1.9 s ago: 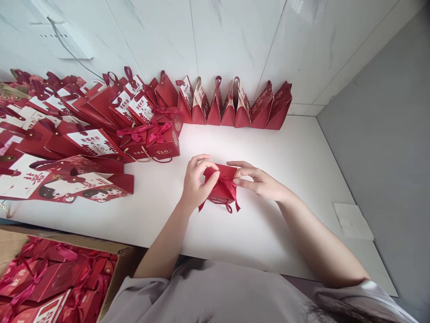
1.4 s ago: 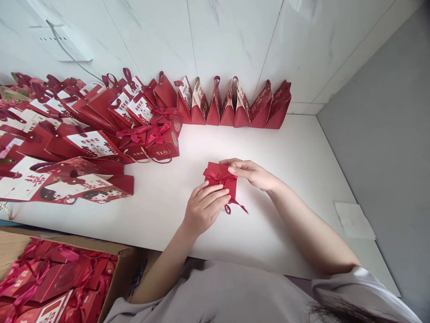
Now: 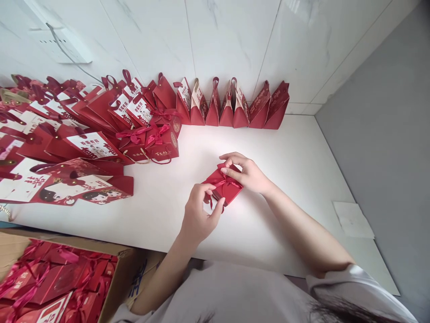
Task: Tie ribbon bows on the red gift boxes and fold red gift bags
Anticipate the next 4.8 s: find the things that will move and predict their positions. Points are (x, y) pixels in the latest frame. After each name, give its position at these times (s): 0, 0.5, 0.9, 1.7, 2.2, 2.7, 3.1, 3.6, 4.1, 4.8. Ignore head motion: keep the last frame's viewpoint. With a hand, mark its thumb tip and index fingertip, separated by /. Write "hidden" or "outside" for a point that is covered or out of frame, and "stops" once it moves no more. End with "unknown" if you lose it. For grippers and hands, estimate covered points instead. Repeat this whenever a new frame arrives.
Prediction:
red gift box with ribbon bow: (224, 187) (225, 184) (226, 182) (226, 174) (223, 175) (226, 173) (225, 172) (221, 171) (217, 174) (216, 182)
left hand: (218, 198)/(216, 190) (214, 190)/(213, 202) (188, 194)/(191, 200) (220, 188)/(215, 196) (201, 176)/(203, 179) (218, 169)/(220, 169) (217, 169)/(219, 169) (220, 176)/(205, 152) (222, 190)/(194, 158) (205, 207)/(198, 165)
right hand: (224, 170)/(227, 173) (228, 166)/(229, 172) (245, 163)/(245, 156) (238, 188)/(239, 156) (245, 175)/(240, 188) (240, 182)/(240, 191) (240, 185)/(241, 195) (242, 186)/(244, 195) (237, 187)/(236, 176) (234, 183)/(231, 170)

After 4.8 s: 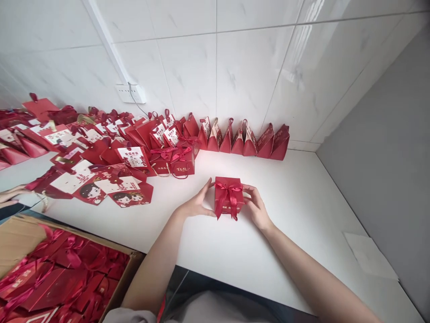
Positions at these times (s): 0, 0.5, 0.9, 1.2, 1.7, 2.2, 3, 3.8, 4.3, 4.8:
red gift box with ribbon bow: (228, 196) (226, 182) (212, 173) (212, 174) (224, 170) (230, 166) (218, 166) (218, 162) (227, 178) (230, 178)
left hand: (217, 217)/(214, 179) (221, 195)/(216, 171) (212, 186)/(203, 168) (205, 178)/(203, 172) (212, 170)/(217, 167) (216, 169)/(222, 164) (205, 166)/(214, 162) (214, 168)/(230, 171) (217, 193)/(220, 169) (210, 171)/(210, 175)
right hand: (245, 198)/(243, 187) (237, 198)/(242, 173) (297, 237)/(314, 206) unknown

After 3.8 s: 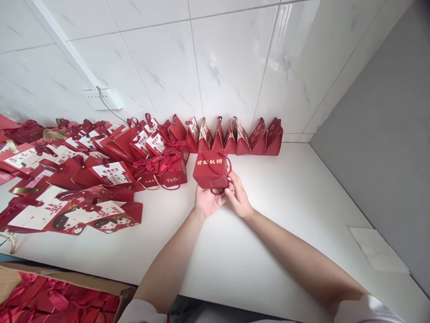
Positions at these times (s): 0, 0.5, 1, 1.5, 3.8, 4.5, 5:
red gift box with ribbon bow: (211, 170) (223, 186) (226, 185) (231, 188) outside hidden hidden
left hand: (207, 178)/(225, 178) (214, 205)/(214, 177) (203, 181)/(204, 185) (178, 180)/(177, 188) outside unknown
right hand: (227, 190)/(227, 170) (249, 173)/(237, 176) (268, 175)/(260, 174) (284, 170)/(282, 170) (246, 234)/(243, 229) (239, 232)/(236, 230) (192, 215)/(194, 201)

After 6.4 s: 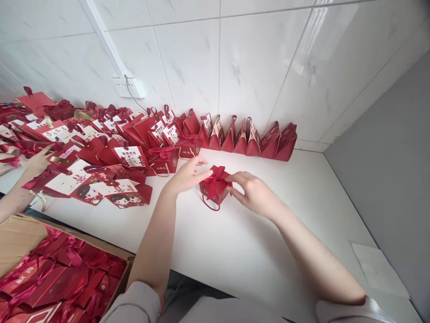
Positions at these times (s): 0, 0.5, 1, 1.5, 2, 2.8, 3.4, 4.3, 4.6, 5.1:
left hand: (210, 172)/(209, 165) (207, 176)/(207, 175) (210, 173)/(212, 176) (209, 184)/(210, 185) (222, 192)/(215, 190) (219, 201)/(219, 215) (211, 198)/(206, 210) (215, 189)/(207, 198) (212, 197)/(213, 208) (212, 197)/(214, 206)
right hand: (232, 187)/(226, 182) (219, 194)/(215, 195) (227, 207)/(223, 211) (234, 171)/(228, 172) (225, 182)/(230, 188) (226, 182)/(231, 190) (229, 176)/(230, 185) (228, 175)/(231, 183) (229, 179)/(232, 184) (229, 174)/(231, 182)

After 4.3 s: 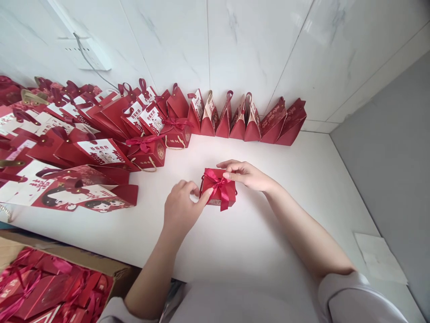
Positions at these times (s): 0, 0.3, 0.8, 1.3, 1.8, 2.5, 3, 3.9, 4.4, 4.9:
left hand: (209, 191)/(199, 201) (206, 200)/(207, 212) (206, 200)/(208, 210) (204, 197)/(205, 211) (207, 202)/(208, 216) (209, 181)/(215, 173) (210, 187)/(209, 188) (212, 176)/(214, 185) (213, 175)/(214, 184) (211, 171)/(215, 181)
right hand: (224, 174)/(227, 182) (226, 179)/(229, 183) (225, 172)/(227, 180) (224, 172)/(230, 179) (225, 167)/(233, 178) (239, 204)/(242, 216) (236, 212)/(242, 221) (239, 208)/(235, 212) (231, 194)/(235, 189) (226, 189)/(227, 194)

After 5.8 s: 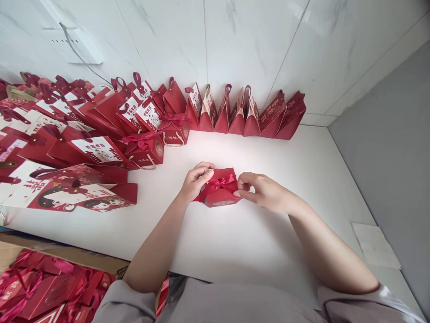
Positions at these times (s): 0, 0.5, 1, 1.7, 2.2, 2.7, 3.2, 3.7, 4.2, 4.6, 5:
left hand: (213, 171)/(208, 184) (218, 175)/(214, 186) (218, 176)/(215, 187) (218, 175)/(217, 185) (214, 174)/(211, 185) (216, 174)/(212, 185) (230, 188)/(211, 186) (221, 169)/(221, 178) (219, 164)/(220, 172) (217, 166)/(210, 176) (214, 164)/(212, 163)
right hand: (239, 192)/(245, 195) (259, 203)/(266, 202) (237, 183)/(236, 183) (236, 174)/(243, 189) (238, 174)/(243, 188) (237, 175)/(243, 190) (228, 158)/(242, 178) (228, 157)/(243, 178) (225, 180)/(225, 177) (220, 184)/(222, 183) (240, 164)/(233, 161)

